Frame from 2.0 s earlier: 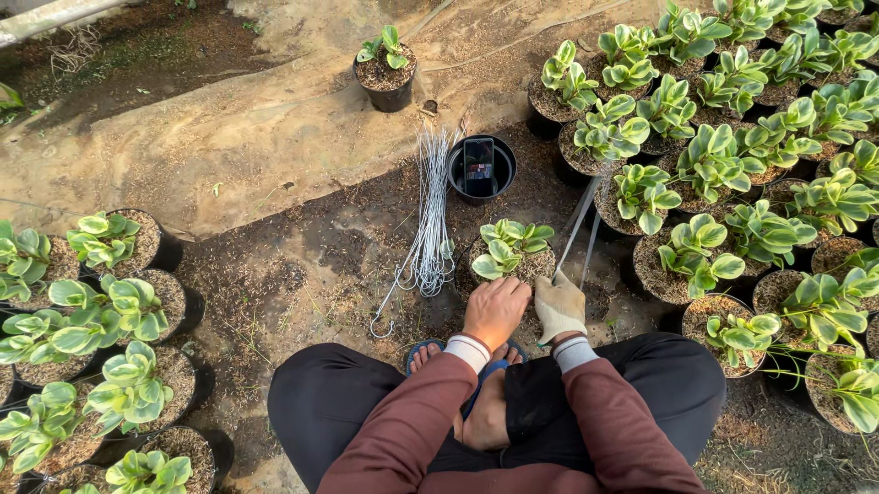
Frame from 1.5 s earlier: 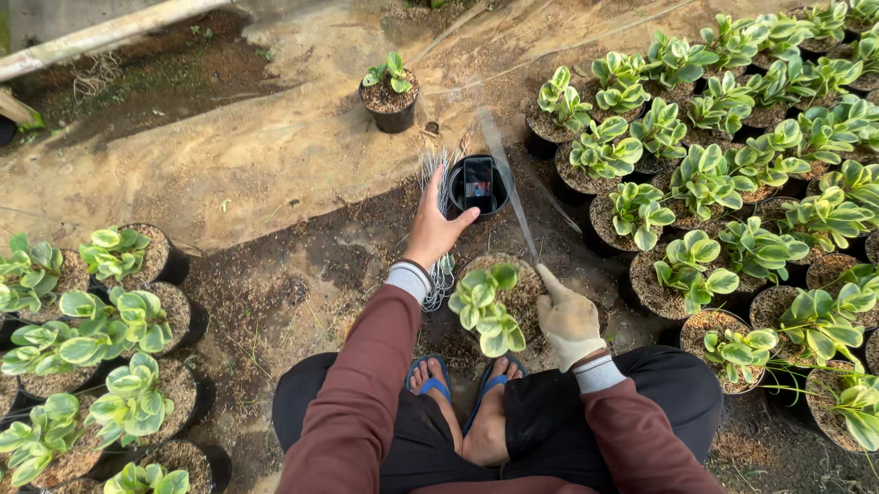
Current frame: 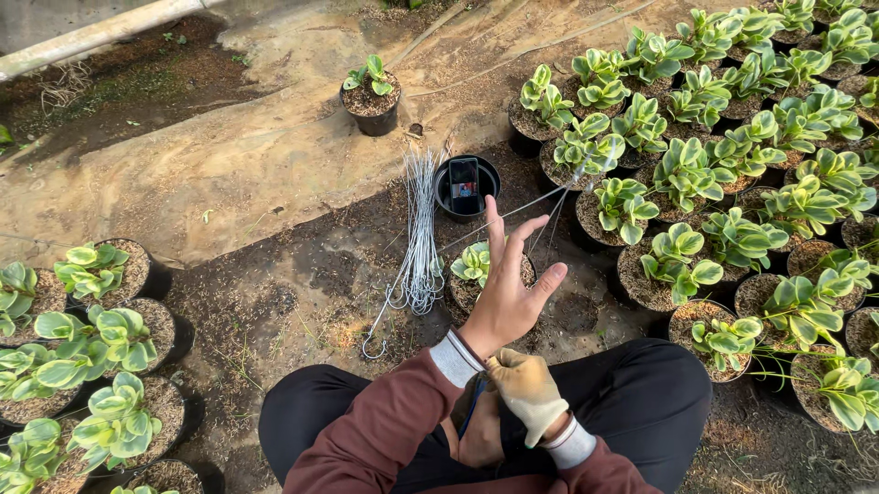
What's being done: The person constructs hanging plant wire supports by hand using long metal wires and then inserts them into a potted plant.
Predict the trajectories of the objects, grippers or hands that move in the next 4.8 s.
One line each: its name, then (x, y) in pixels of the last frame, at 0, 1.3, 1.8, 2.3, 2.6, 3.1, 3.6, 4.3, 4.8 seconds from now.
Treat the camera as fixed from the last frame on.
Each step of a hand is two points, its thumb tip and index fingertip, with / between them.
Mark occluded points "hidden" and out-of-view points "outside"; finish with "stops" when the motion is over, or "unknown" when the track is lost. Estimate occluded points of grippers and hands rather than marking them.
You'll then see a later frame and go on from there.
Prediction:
variegated plant in black pot: (477, 272) (477, 272) (491, 268) (488, 258) (487, 257) (490, 257) (491, 261) (492, 268) (499, 275)
metal wire hanger with hook: (549, 200) (569, 171) (546, 152) (529, 177) (499, 173) (502, 163) (546, 181) (560, 176) (553, 181)
left hand: (563, 269)/(543, 220) (452, 308)/(456, 305) (479, 293)/(478, 290) (486, 284)/(490, 277) (483, 285)/(491, 277) (494, 302)/(493, 280) (491, 293)/(486, 289) (498, 308)/(488, 293) (511, 308)/(511, 302)
right hand: (487, 363)/(484, 373) (525, 328)/(520, 327) (524, 306)/(525, 280) (502, 293)/(505, 268) (500, 294)/(503, 265) (498, 285)/(498, 266) (491, 307)/(494, 294) (507, 302)/(509, 295) (530, 297)/(542, 289)

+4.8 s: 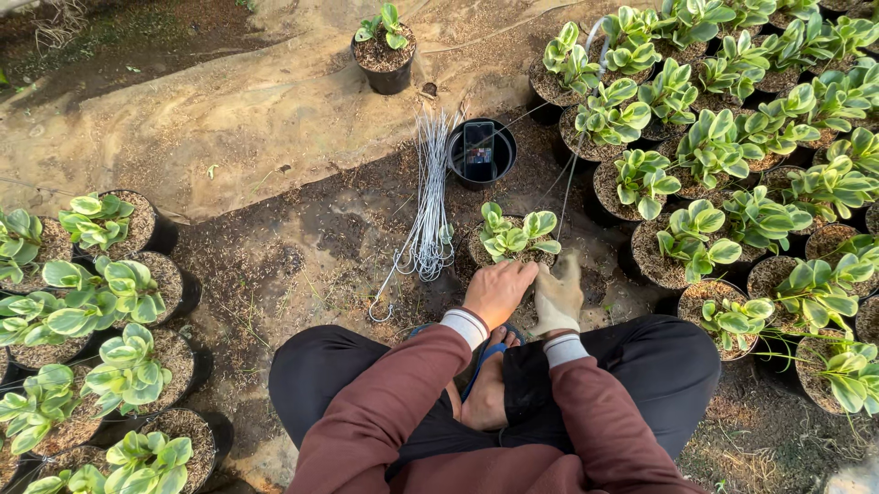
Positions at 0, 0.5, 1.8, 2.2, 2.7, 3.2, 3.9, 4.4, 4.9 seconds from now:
variegated plant in black pot: (514, 244) (509, 254) (504, 248) (504, 248) (489, 239) (497, 236) (497, 235) (500, 237) (500, 243)
metal wire hanger with hook: (577, 148) (612, 170) (577, 167) (572, 159) (503, 132) (523, 143) (531, 143) (534, 138) (542, 131)
left hand: (523, 278)/(524, 272) (477, 214)/(450, 164) (459, 270)/(456, 264) (458, 266)/(459, 262) (487, 263)/(485, 257) (480, 255)/(490, 247) (499, 281)/(495, 256) (498, 268)/(490, 261) (499, 275)/(487, 271)
right hand: (542, 268)/(554, 261) (546, 273)/(551, 261) (512, 306)/(517, 286) (521, 304)/(520, 299) (521, 274)/(523, 253) (506, 270)/(510, 247) (503, 266)/(505, 245) (505, 264)/(506, 262) (511, 278)/(500, 266)

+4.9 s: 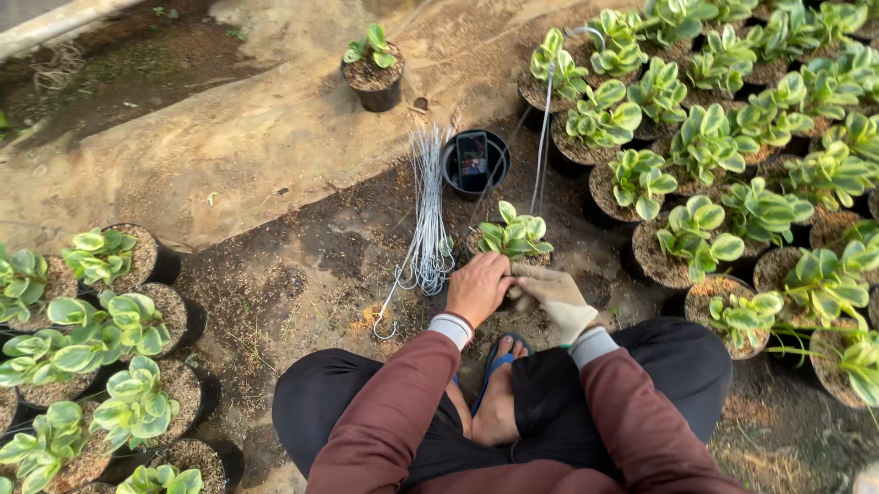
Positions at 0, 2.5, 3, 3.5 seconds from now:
variegated plant in black pot: (511, 244) hidden (186, 213) (172, 179)
right hand: (524, 278)/(512, 267) (565, 256)/(555, 247) (563, 253)/(558, 245) (548, 252)/(545, 243)

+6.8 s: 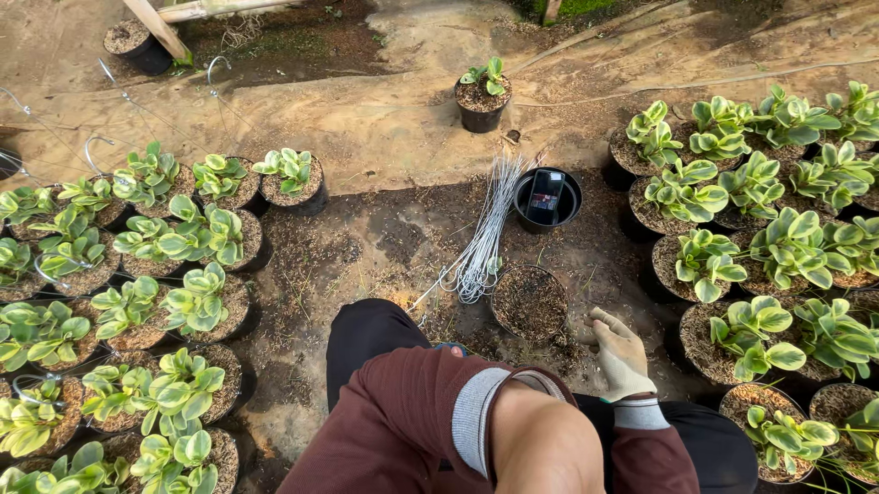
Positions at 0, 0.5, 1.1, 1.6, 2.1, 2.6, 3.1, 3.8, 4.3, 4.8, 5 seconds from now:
variegated plant in black pot: (769, 432) (769, 432) (769, 432) (810, 442) (824, 361) (556, 300) stops
long green grass weeds: hidden hidden outside outside outside (622, 256) (621, 269) stops
left hand: outside (631, 426)/(630, 387) (568, 397)/(576, 384) (566, 379)/(582, 364) (540, 261)/(545, 253) (506, 263)/(506, 254) (508, 254)/(508, 243) (504, 284)/(508, 269) (509, 288)/(509, 282) (511, 281)/(512, 279) (513, 277)/(512, 272)
right hand: (598, 322)/(592, 310) (629, 326)/(622, 314) outside (802, 482)/(776, 471) (843, 434)/(821, 440) (582, 346)/(569, 351) (569, 340)/(559, 341) (577, 342)/(564, 347) (588, 317)/(591, 304) (594, 318)/(589, 312) (598, 311)/(599, 309)

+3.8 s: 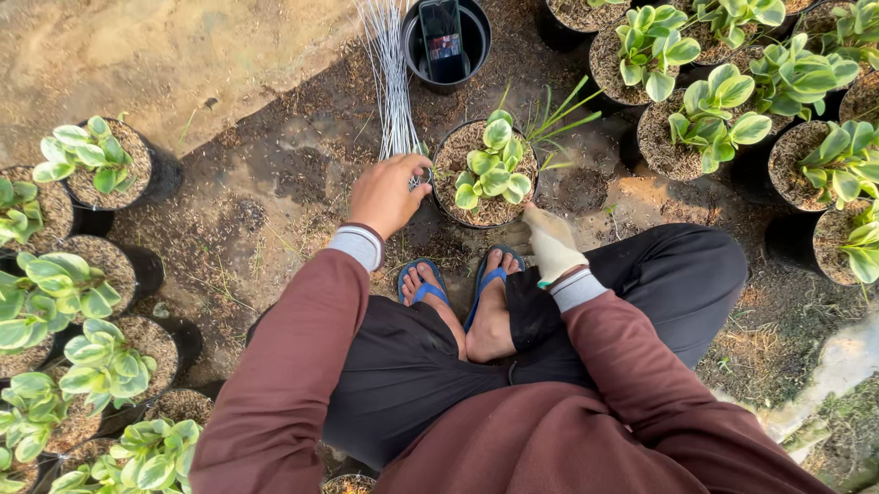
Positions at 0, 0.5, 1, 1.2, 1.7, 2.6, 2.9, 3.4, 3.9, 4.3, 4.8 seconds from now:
long green grass weeds: (554, 123) (554, 123) (554, 123) (554, 123) (554, 123) (557, 115) (555, 118) (545, 112) (560, 112) (541, 123) (557, 86)
left hand: (429, 188)/(426, 166) (436, 186)/(434, 181) (435, 177)/(436, 174) (436, 174)/(432, 169) (478, 236)/(468, 215) (510, 196)/(503, 183) (522, 176)/(526, 150) (503, 170)/(508, 151) (497, 172)/(499, 164) (497, 177)/(500, 166) (500, 175)/(508, 156)
right hand: (529, 205)/(517, 213) (533, 177)/(532, 161) (539, 175)/(532, 171) (542, 165)/(542, 163) (575, 164)/(576, 143) (534, 142)/(537, 139) (589, 138)/(589, 117) (527, 141)/(521, 133) (532, 135)/(532, 130) (539, 142)/(536, 127) (529, 138)/(530, 134)

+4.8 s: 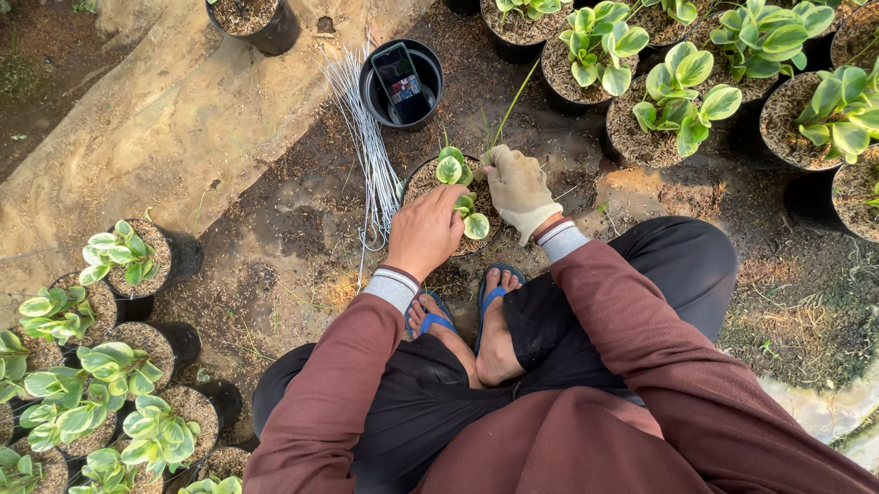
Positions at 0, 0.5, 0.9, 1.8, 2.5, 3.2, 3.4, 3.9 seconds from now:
metal wire hanger with hook: (365, 233) (365, 233) (365, 233) (365, 233) (336, 202) (356, 238) (347, 234) (146, 278)
left hand: (456, 214)/(460, 194) (452, 213)/(461, 166) (446, 209)/(454, 162) (448, 204)/(441, 183) (340, 210)/(336, 203) (362, 255)/(349, 255) (341, 262)/(333, 257) (99, 275)/(112, 276)
right hand: (488, 167)/(490, 163) (523, 145)/(514, 129) (475, 192)/(457, 177) (469, 149)/(469, 146) (508, 221)/(487, 186) (547, 189)/(553, 189) (552, 189)/(563, 165) (541, 200)/(538, 182)

